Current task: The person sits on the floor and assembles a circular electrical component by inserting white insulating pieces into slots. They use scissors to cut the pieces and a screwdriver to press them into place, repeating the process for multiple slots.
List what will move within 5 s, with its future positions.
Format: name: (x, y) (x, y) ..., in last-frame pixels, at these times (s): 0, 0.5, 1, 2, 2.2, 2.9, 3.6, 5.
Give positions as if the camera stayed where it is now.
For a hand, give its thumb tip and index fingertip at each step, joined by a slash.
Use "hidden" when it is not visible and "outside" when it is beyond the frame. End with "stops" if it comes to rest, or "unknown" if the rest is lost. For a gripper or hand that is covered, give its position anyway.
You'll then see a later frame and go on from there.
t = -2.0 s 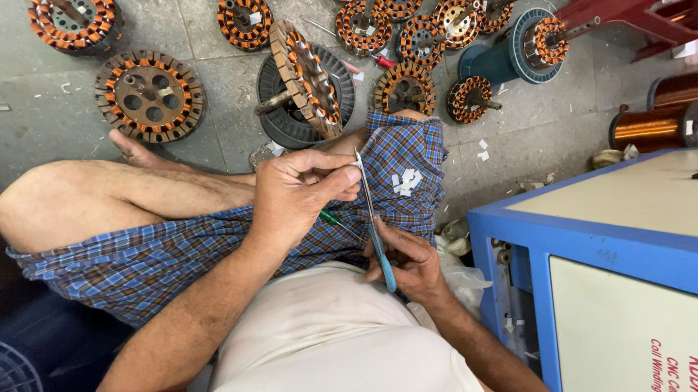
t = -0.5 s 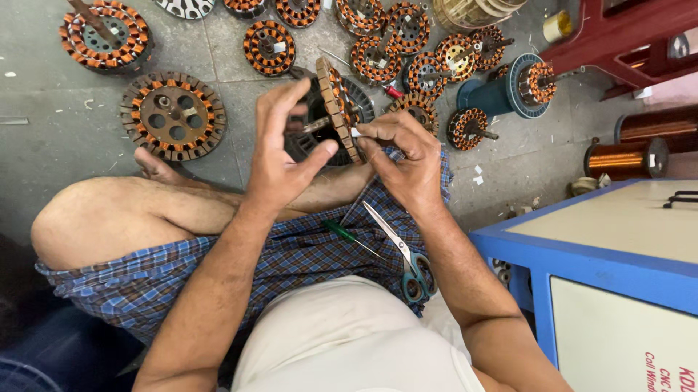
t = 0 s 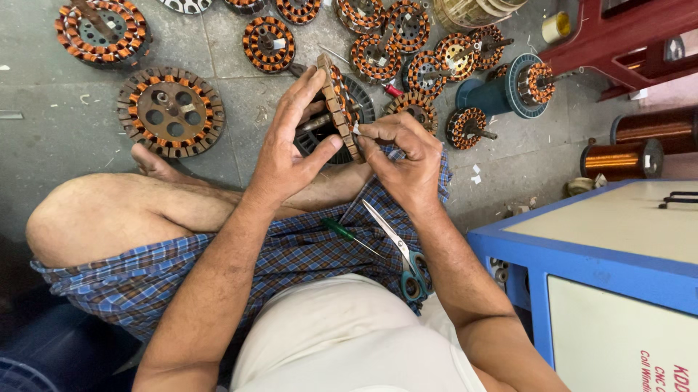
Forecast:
copper-wound stator with shaft: (340, 108) (339, 110) (335, 109) (326, 106) (328, 110) (329, 110) (321, 112) (364, 103)
small white insulating piece: (356, 128) (352, 129) (349, 129) (344, 128) (346, 139) (346, 142) hidden hidden
left hand: (343, 142)/(321, 75) (338, 138)/(321, 78) (338, 135)/(320, 79) (325, 129)/(310, 102) (333, 145)/(329, 136) (331, 142)/(326, 131) (327, 136)/(319, 127) (387, 163)/(358, 55)
right hand: (363, 138)/(365, 128) (362, 139)/(362, 129) (359, 137)/(359, 125) (352, 132)/(347, 120) (350, 136)/(347, 129) (350, 135)/(349, 128) (344, 124)/(342, 112) (374, 251)/(377, 243)

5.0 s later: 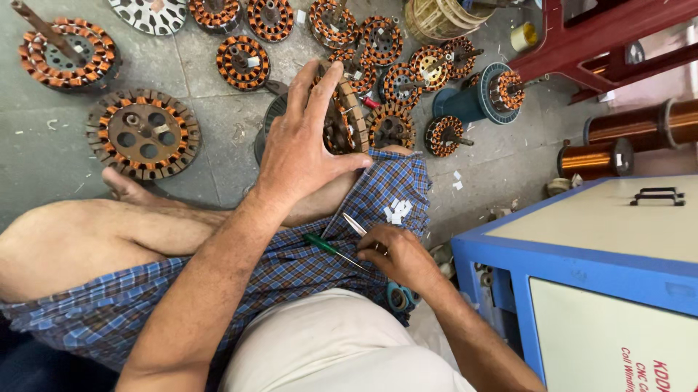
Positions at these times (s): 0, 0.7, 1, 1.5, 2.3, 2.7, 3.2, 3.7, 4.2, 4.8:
green-handled screwdriver: (335, 252) (344, 236) (348, 247) (407, 205) (393, 172) (399, 155) (396, 142) (408, 145) (364, 120) (383, 155)
copper-wound stator with shaft: (342, 112) (329, 118) (335, 119) (340, 121) (330, 128) stops
left hand: (370, 168)/(336, 64) (348, 174)/(306, 73) (356, 179)/(335, 97) (339, 168)/(334, 92) (327, 162)/(319, 87) (326, 160)/(322, 96) (326, 162)/(322, 95) (347, 179)/(318, 136) (349, 176)/(326, 147) (346, 172)/(318, 151)
right hand: (362, 255)/(364, 247) (362, 258)/(363, 247) (351, 265)/(353, 250) (393, 230)/(395, 222) (356, 162)/(377, 155) (356, 153)/(381, 146) (356, 149)/(378, 144) (370, 145)/(402, 130) (341, 134)/(359, 106) (365, 173)/(377, 156)

